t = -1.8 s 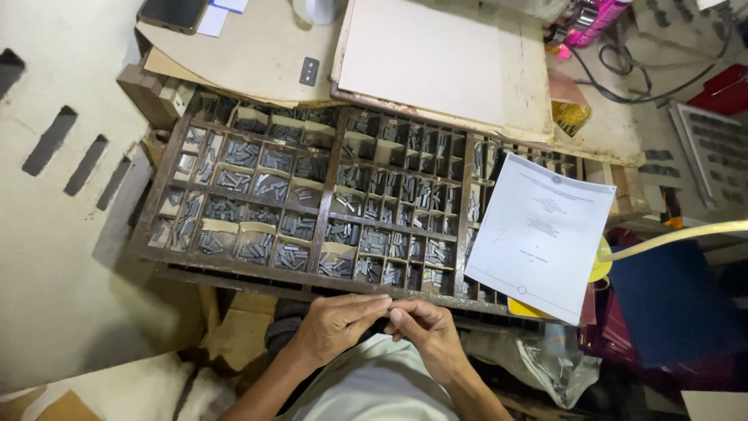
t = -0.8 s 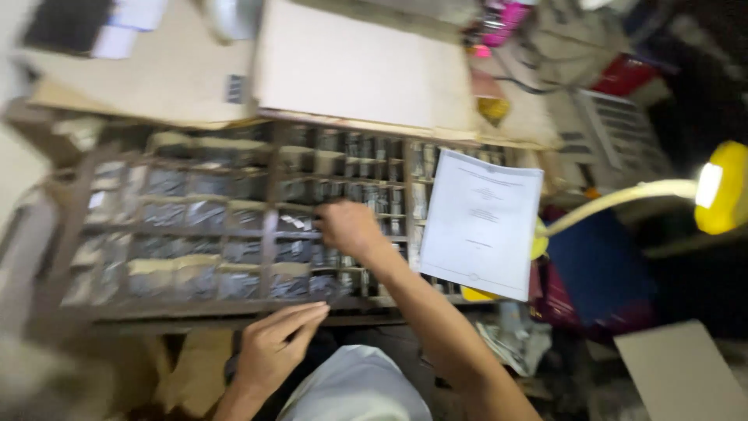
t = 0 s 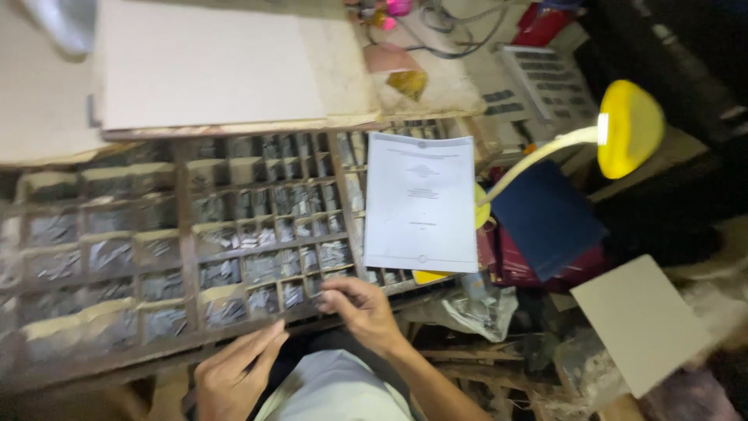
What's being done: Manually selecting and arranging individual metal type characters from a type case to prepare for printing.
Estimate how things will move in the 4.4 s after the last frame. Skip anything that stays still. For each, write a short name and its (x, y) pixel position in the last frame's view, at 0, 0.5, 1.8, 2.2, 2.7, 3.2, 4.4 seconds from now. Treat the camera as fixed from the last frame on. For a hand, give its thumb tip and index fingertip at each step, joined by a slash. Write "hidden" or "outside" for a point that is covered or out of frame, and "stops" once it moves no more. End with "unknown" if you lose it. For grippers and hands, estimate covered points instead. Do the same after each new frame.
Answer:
row of metal type: hidden (289, 330) (303, 330) (302, 333) (302, 335) (306, 335) (318, 328)
left hand: (283, 334)/(283, 323) (297, 334)/(286, 314) (307, 338)/(289, 308) (306, 341)/(290, 311) (306, 344)/(292, 312) (309, 344)/(301, 326) (314, 339)/(316, 328)
right hand: (327, 294)/(321, 287) (340, 309)/(334, 305) (329, 321)/(320, 316) (324, 332)/(317, 318) (324, 337)/(318, 323) (326, 338)/(321, 323) (326, 330)/(319, 325)

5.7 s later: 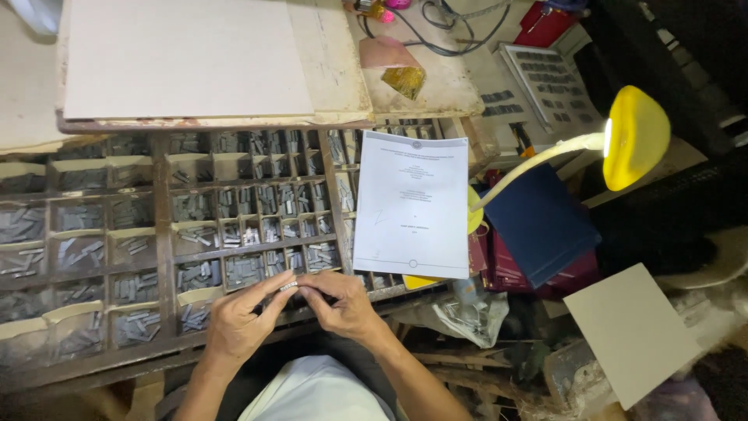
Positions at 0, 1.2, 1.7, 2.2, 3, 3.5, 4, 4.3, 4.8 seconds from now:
row of metal type: (289, 285) (289, 290) (286, 290) (148, 397) outside (67, 408) (118, 397) (125, 389) (135, 377)
small metal type piece: hidden hidden hidden hidden hidden (133, 335) (157, 345) hidden hidden
left hand: (292, 293)/(289, 272) (286, 293)/(291, 271) (287, 296)/(287, 279) (177, 374)/(183, 359) outside/(78, 403) (98, 405)/(33, 393) (149, 386)/(73, 388) (150, 377)/(79, 382) (164, 373)/(90, 368)
right hand: (302, 289)/(293, 283) (299, 291)/(291, 287) (301, 296)/(292, 290) (67, 341)/(68, 334) outside (142, 317)/(137, 320) (173, 340)/(163, 340) (148, 366)/(143, 360) (179, 359)/(162, 344)

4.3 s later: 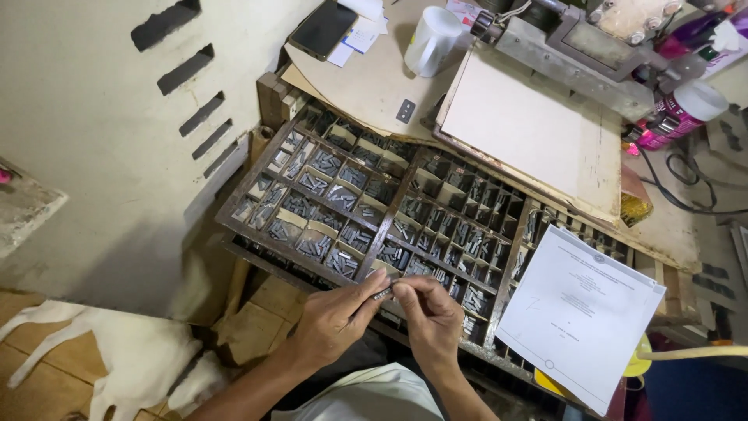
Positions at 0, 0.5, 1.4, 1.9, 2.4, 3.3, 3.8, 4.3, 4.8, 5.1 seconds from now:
row of metal type: (381, 295) (380, 293) (480, 208) (535, 161) (518, 150) stops
left hand: (381, 299)/(378, 273) (385, 302)/(378, 270) (411, 319)/(416, 267) (392, 276)/(389, 229) (386, 268)/(385, 231) (390, 265)/(397, 247) (385, 267)/(393, 251) (382, 268)/(388, 248) (388, 266)/(393, 251) (388, 264)/(395, 250)
right hand: (398, 291)/(394, 285) (407, 300)/(397, 283) (404, 297)/(408, 293) (526, 161)/(544, 154) (513, 145)/(531, 135) (487, 368)/(488, 374) (425, 350)/(434, 335) (400, 344)/(412, 332) (426, 335)/(436, 328) (428, 335)/(433, 319)

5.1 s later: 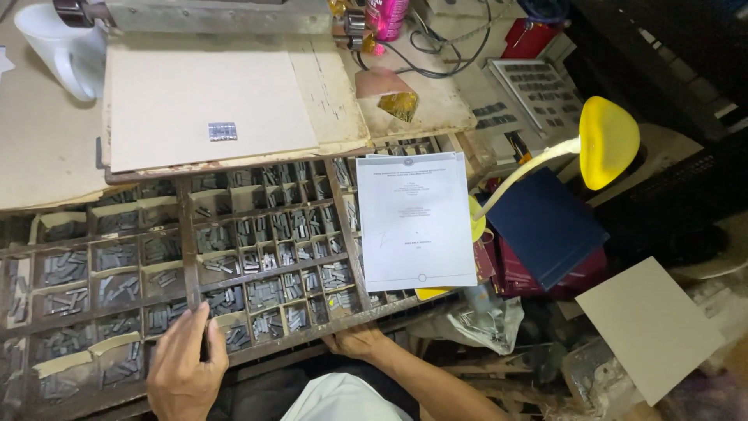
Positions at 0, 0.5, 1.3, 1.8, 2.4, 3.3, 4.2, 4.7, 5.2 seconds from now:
left hand: (211, 323)/(205, 305) (210, 323)/(207, 306) (224, 326)/(217, 303) (227, 324)/(220, 301) (226, 329)/(217, 306) (209, 332)/(202, 315) (205, 325)/(206, 313) stops
right hand: (322, 330)/(316, 314) (330, 342)/(312, 335) (348, 209)/(370, 241) (327, 84)/(319, 82) (338, 109)/(333, 117) (231, 121)/(228, 142) (295, 328)/(289, 324) stops

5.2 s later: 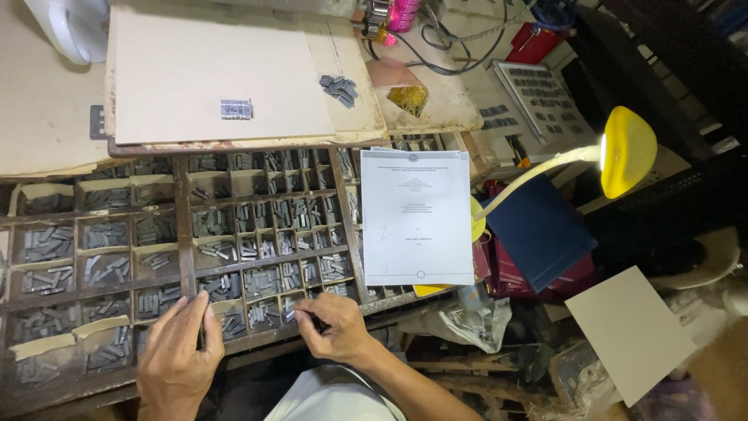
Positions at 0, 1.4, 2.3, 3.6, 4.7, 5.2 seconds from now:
short group of metal type: hidden hidden (258, 317) hidden (93, 415) (127, 416)
small metal type piece: hidden hidden hidden hidden (135, 376) (147, 399)
left hand: (208, 309)/(206, 295) (203, 315)/(201, 300) (253, 335)/(233, 320) (199, 416)/(189, 395) (111, 418)/(78, 407) (144, 420)/(99, 419)
right hand: (297, 314)/(291, 310) (273, 250)/(271, 247) (273, 305)/(267, 308) (134, 332)/(128, 327) (149, 368)/(138, 374) (162, 386)/(144, 370)

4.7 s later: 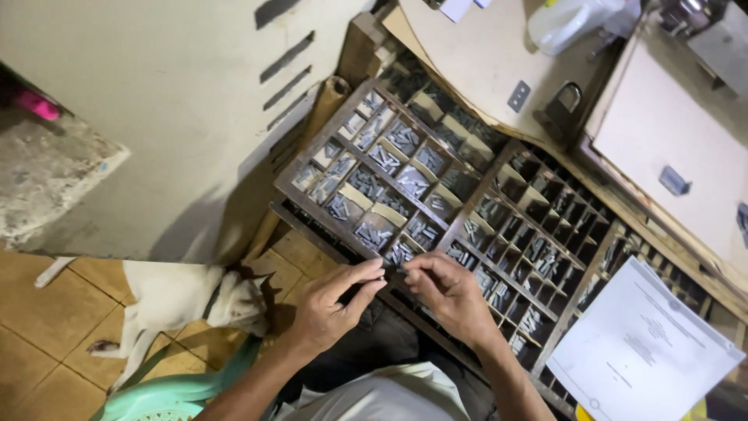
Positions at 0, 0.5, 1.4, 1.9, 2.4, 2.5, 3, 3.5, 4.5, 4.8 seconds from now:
short group of metal type: (381, 276) (397, 297) (412, 310) (417, 309) (427, 317) (448, 306) (558, 248) (682, 183) (675, 185) (675, 185)
small metal type piece: (400, 270) (413, 298) hidden hidden hidden hidden hidden hidden hidden hidden
left hand: (384, 287)/(383, 264) (394, 307)/(397, 288) (414, 322)/(415, 296) (411, 322)/(418, 302) (412, 332)/(424, 311) (417, 338)/(427, 316) (435, 287)/(452, 243) (416, 274)/(427, 243) (415, 272)/(428, 255) (418, 267)/(431, 260)
right hand: (413, 275)/(401, 270) (428, 301)/(424, 278) (431, 316)/(424, 305) (418, 323)/(420, 305) (442, 329)/(436, 327) (437, 326)/(434, 328) (659, 269)/(656, 264) (697, 196)/(683, 193) outside (747, 237)/(741, 251)

